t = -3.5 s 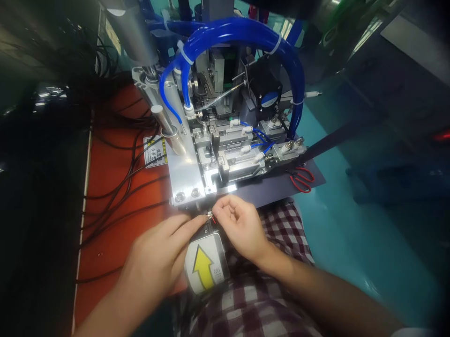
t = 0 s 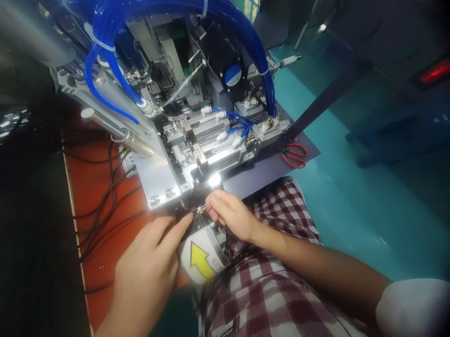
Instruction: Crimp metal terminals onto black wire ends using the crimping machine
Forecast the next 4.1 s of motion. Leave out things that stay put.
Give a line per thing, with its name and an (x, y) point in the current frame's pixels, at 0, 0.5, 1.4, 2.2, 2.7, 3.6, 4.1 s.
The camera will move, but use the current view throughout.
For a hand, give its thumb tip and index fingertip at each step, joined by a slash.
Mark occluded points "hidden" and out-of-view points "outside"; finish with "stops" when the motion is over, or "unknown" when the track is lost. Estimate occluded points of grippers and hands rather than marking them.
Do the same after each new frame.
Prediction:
black cable with stripped colored wire ends: (199, 211) (198, 212) (197, 211) (197, 210) (196, 212) (153, 246) (152, 243)
left hand: (168, 237)/(187, 219) (167, 237)/(186, 219) (166, 239)/(186, 219) (165, 242)/(186, 219) (166, 240)/(184, 221) (131, 266)/(132, 264) (120, 265)/(137, 252)
right hand: (209, 198)/(210, 212) (207, 200)/(209, 209) (207, 202)/(209, 213) (203, 209)/(207, 211) (199, 205)/(205, 214) (196, 211)/(207, 213) (196, 209)/(209, 213)

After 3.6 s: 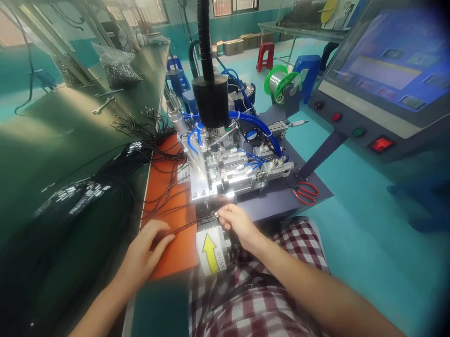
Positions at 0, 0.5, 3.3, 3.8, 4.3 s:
black cable with stripped colored wire ends: (186, 227) (185, 225) (170, 239) (204, 235) (215, 227)
left hand: (171, 235)/(170, 236) (164, 234)/(173, 232) (149, 252)/(144, 241) (192, 252)/(195, 227) (212, 233)/(217, 237)
right hand: (215, 211)/(222, 216) (216, 208)/(223, 216) (213, 235)/(203, 244) (213, 237)/(207, 231) (216, 227)/(218, 231)

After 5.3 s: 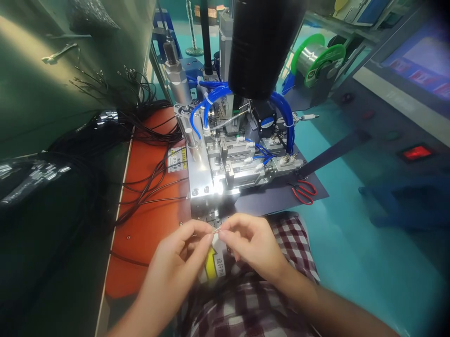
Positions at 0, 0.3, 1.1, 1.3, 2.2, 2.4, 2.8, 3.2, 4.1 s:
left hand: (218, 237)/(214, 240) (217, 235)/(214, 236) (213, 230)/(211, 242) (213, 230)/(210, 243) (217, 236)/(211, 244) (217, 237)/(211, 244) (211, 226)/(206, 238) stops
right hand: (217, 234)/(219, 236) (215, 236)/(220, 242) (213, 241)/(222, 240) (210, 242)/(219, 242) (218, 232)/(218, 237) (220, 230)/(220, 239) (216, 230)/(218, 231) (212, 230)/(214, 233) (213, 232)/(217, 234)

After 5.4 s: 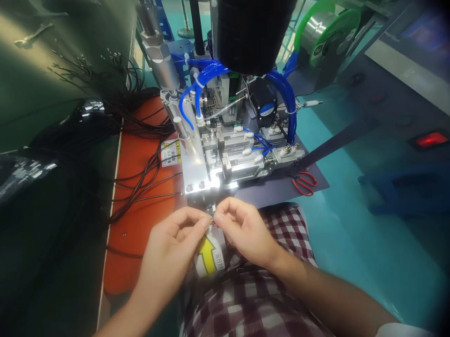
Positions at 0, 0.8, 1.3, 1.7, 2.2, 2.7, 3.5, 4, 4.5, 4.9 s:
black cable with stripped colored wire ends: (212, 220) (215, 218) (213, 210) stops
left hand: (213, 219)/(208, 228) (215, 221)/(209, 220) (198, 221)/(209, 214) stops
right hand: (212, 218)/(219, 223) (213, 216)/(223, 221) (216, 205)/(225, 212) (216, 204)/(223, 212) (217, 204)/(222, 211) (217, 205)/(221, 210) (218, 204)/(222, 210) (217, 204)/(223, 210) (217, 204)/(223, 210) (222, 201)/(224, 208)

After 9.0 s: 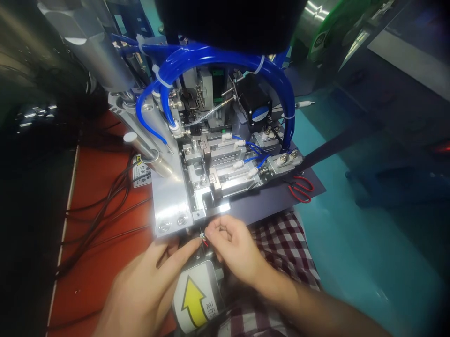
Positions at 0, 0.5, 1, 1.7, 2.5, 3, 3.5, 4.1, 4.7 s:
right hand: (205, 231)/(211, 240) (209, 238)/(212, 247) (214, 240)/(213, 250) (213, 235)/(214, 241) (213, 237)/(213, 243) (210, 237)/(213, 246) (212, 234)/(213, 246) (209, 236)/(212, 242) (210, 236)/(212, 241)

